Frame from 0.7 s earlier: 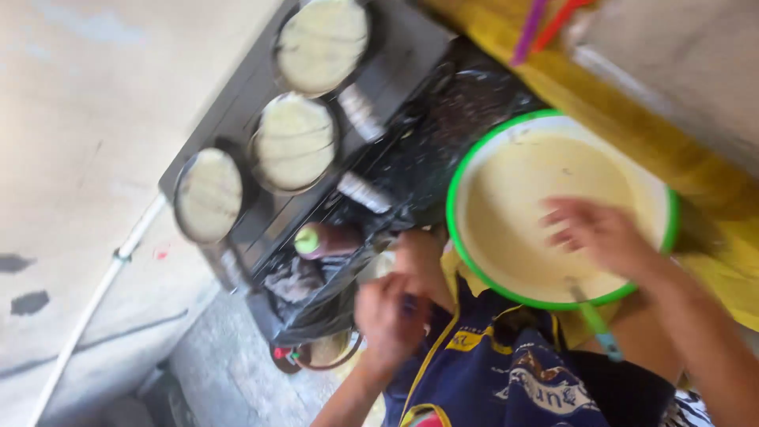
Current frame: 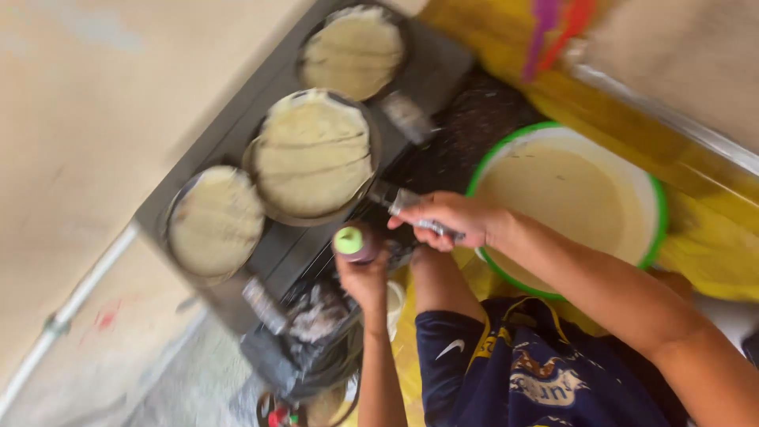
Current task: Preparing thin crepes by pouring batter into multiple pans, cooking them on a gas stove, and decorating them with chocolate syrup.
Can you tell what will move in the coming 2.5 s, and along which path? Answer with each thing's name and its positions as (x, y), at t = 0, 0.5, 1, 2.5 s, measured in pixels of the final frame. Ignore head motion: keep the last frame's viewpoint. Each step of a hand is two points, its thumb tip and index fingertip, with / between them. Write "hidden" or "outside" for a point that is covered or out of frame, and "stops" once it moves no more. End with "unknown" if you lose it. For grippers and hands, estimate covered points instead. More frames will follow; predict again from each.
round black crepe pan with wrapped handle: (313, 157) outside outside (432, 243)
chocolate syrup squeeze bottle with green cap: (356, 244) (353, 242) (351, 240) (520, 259)
thin crepe with chocolate stripes: (313, 154) outside outside hidden
right hand: (405, 211)/(396, 224) outside outside (499, 298)/(498, 234)

